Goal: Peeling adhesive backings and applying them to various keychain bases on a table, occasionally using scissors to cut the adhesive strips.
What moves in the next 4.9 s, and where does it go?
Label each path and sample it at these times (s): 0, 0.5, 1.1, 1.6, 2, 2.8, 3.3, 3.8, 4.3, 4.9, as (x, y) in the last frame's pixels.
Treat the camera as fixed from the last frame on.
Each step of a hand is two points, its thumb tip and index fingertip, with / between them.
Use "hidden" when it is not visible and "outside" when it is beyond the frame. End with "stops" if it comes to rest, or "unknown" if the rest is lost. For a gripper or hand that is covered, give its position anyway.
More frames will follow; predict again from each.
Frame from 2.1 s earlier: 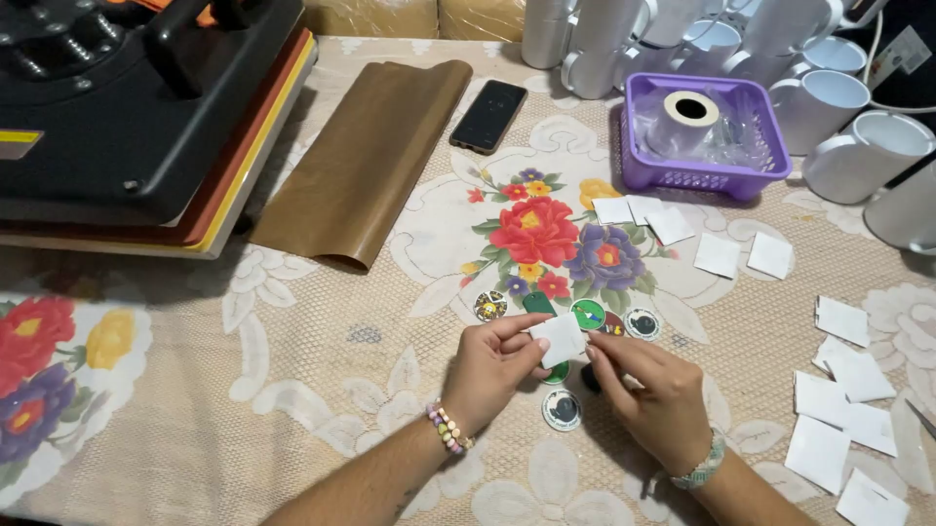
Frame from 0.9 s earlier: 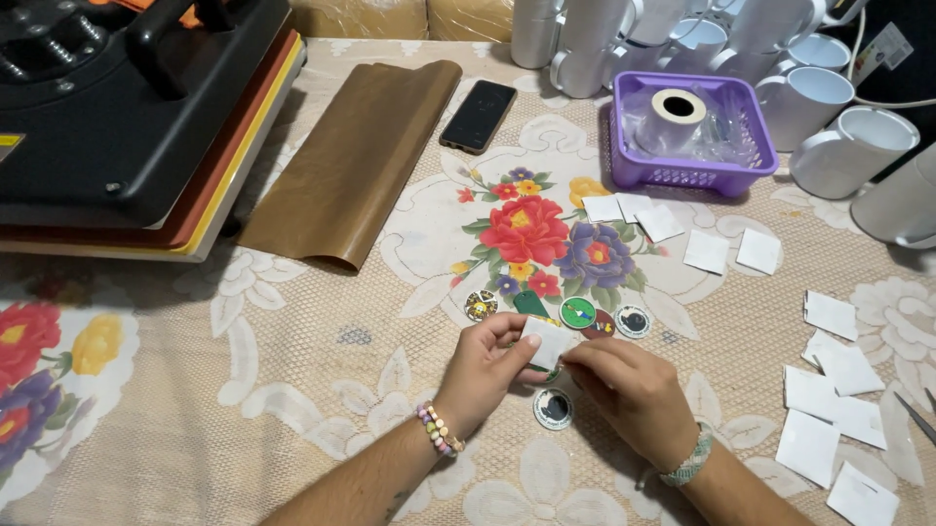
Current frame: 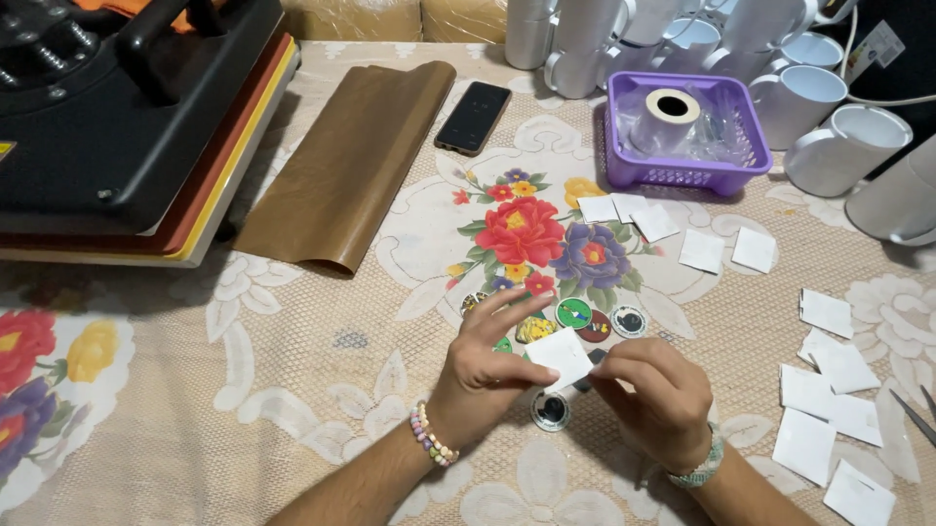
white folded paper sleeve: (559, 358) (558, 360) (544, 345) (544, 345) (545, 347) (545, 352) (546, 355) (547, 357) stops
left hand: (547, 371)/(556, 376) (539, 357)/(552, 323) (544, 358)/(529, 307) (543, 358)/(534, 311) (548, 362)/(542, 315) (548, 365)/(544, 324) (552, 369)/(551, 327) stops
right hand: (589, 372)/(600, 369) (588, 382)/(584, 366) (560, 364)/(572, 353) (559, 364)/(568, 355) (564, 359)/(571, 361) (591, 366)/(568, 356) (588, 371)/(569, 366) (580, 375)/(564, 362) (590, 376)/(578, 369) (590, 384)/(573, 371)

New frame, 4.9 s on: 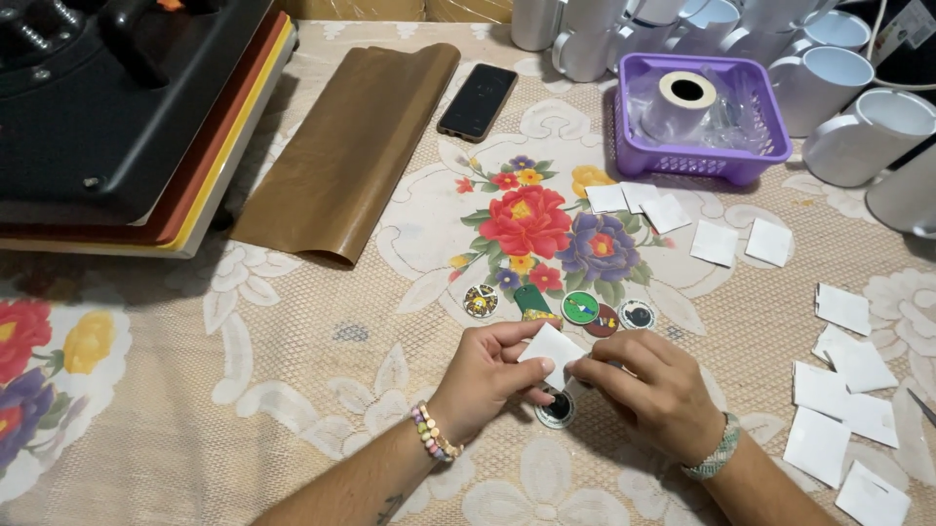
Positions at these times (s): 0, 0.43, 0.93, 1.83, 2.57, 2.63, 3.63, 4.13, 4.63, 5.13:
white folded paper sleeve: (553, 354) (553, 347) (555, 350) (534, 331) (780, 162) (845, 123) hidden hidden hidden hidden
white folded paper sleeve: (842, 308) (842, 308) (842, 308) (842, 308) (842, 308) (842, 308) (842, 308) (837, 302) (675, 327) (559, 349)
left hand: (554, 364)/(560, 320) (551, 359)/(554, 310) (564, 384)/(556, 318) (553, 372)/(539, 298) (540, 341)/(537, 295) (537, 335)/(535, 295) (533, 343)/(535, 308) (533, 348)/(536, 310) (548, 353)/(544, 316) (544, 351)/(547, 326)
right hand: (595, 377)/(578, 363) (578, 373)/(580, 368) (573, 355)/(562, 341) (608, 318)/(615, 294) (808, 157)/(785, 174) (874, 101)/(852, 115) (872, 255)/(843, 223) (828, 319)/(845, 288) (699, 331)/(686, 290) (593, 358)/(573, 333)

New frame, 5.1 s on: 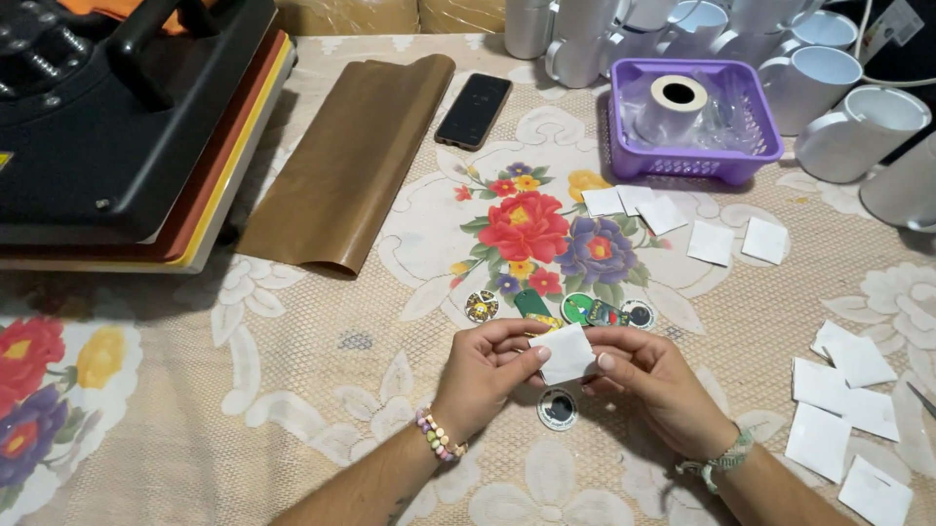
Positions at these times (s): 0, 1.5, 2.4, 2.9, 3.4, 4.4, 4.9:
left hand: (548, 355)/(550, 330) (555, 365)/(545, 344) (560, 371)/(551, 352) (555, 367)/(554, 336) (557, 370)/(562, 342) (552, 363)/(538, 355) (554, 367)/(542, 353)
right hand: (597, 361)/(577, 337) (580, 380)/(600, 377) (580, 372)/(596, 354) (598, 393)/(575, 379) (598, 403)/(567, 382) (581, 374)/(576, 359) (602, 381)/(580, 364)

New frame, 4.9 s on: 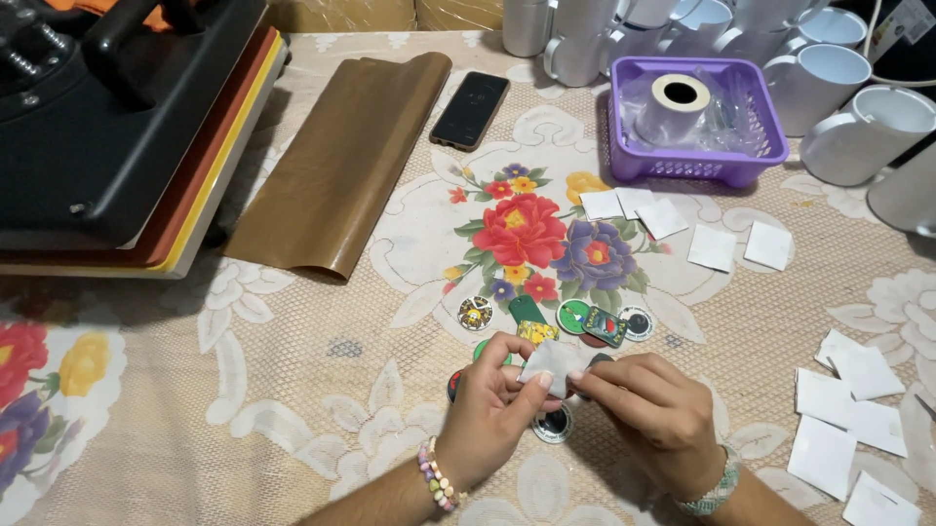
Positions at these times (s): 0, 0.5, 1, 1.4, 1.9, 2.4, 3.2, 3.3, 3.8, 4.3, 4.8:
left hand: (550, 379)/(537, 364) (551, 381)/(538, 365) (549, 382)/(537, 365) (550, 383)/(537, 364) (553, 386)/(543, 375) (550, 379)/(537, 364) (551, 380)/(538, 361) (551, 380)/(540, 362) (549, 379)/(541, 354) (543, 369)/(535, 346) (557, 391)/(552, 321)
right hand: (599, 397)/(576, 379) (597, 394)/(578, 381) (594, 397)/(576, 384) (591, 397)/(580, 382) (584, 382)/(574, 368) (587, 381)/(578, 369) (595, 391)/(577, 376) (590, 393)/(576, 380) (607, 407)/(587, 397) (573, 387)/(570, 361) (582, 370)/(573, 359)

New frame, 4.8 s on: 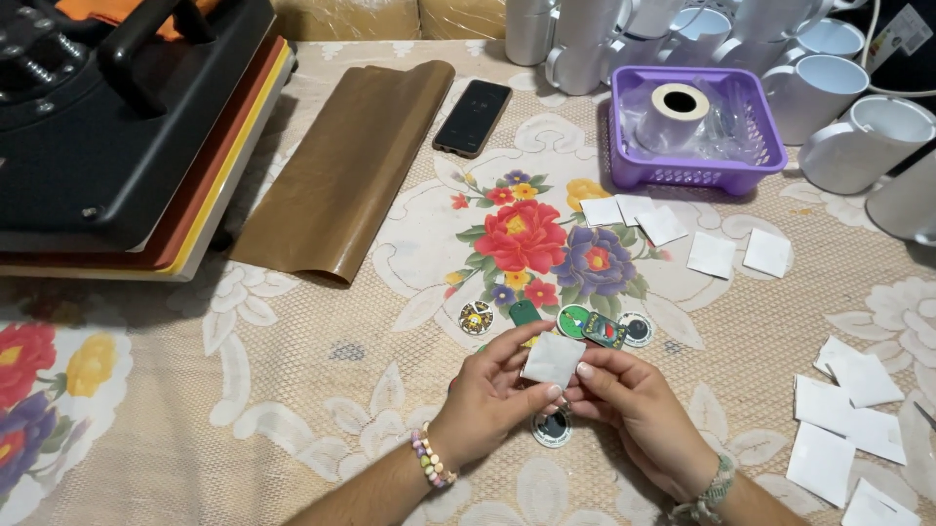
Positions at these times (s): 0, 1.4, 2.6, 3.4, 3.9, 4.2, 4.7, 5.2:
white folded paper sleeve: (866, 378) (866, 378) (866, 378) (869, 358) (556, 357) (561, 364) (549, 371) (552, 373)
left hand: (557, 393)/(552, 324) (556, 405)/(543, 338) (522, 363)/(533, 319) (528, 367)/(530, 326) (546, 378)/(544, 332) (547, 380)/(548, 338) stops
right hand: (582, 373)/(574, 362) (569, 392)/(563, 373) (850, 177)/(851, 157) (879, 343)/(886, 346) (595, 365)/(590, 342) (600, 374)/(595, 349) (573, 385)/(575, 366) (577, 380)/(575, 366)

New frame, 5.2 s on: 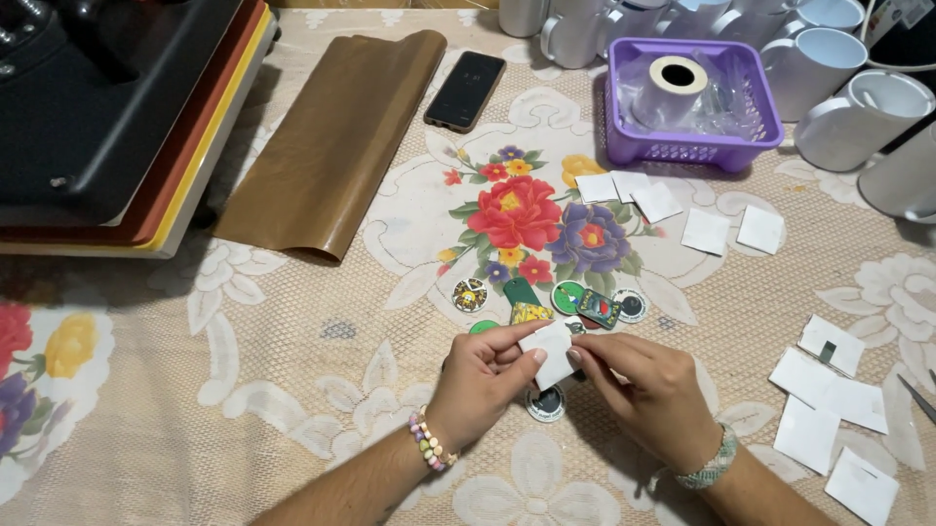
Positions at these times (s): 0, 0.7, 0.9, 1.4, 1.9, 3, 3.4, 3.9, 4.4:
white folded paper sleeve: (550, 354) (552, 355) (554, 355) (551, 353) (559, 350) (532, 332) (548, 351) (891, 74) hidden
left hand: (545, 357)/(551, 323) (545, 360)/(549, 322) (546, 361)/(555, 327) (541, 356)/(551, 323) (565, 392)/(552, 316) (550, 378)/(512, 270) (551, 393)/(529, 283) (506, 318)/(514, 275) (500, 319)/(506, 275)
right hand: (574, 361)/(573, 347) (577, 351)/(579, 350) (577, 350)/(583, 354) (595, 339)/(578, 343) (585, 349)/(571, 341) (601, 332)/(607, 284) (577, 375)/(573, 358) (926, 75)/(916, 75) (858, 80)/(925, 90)

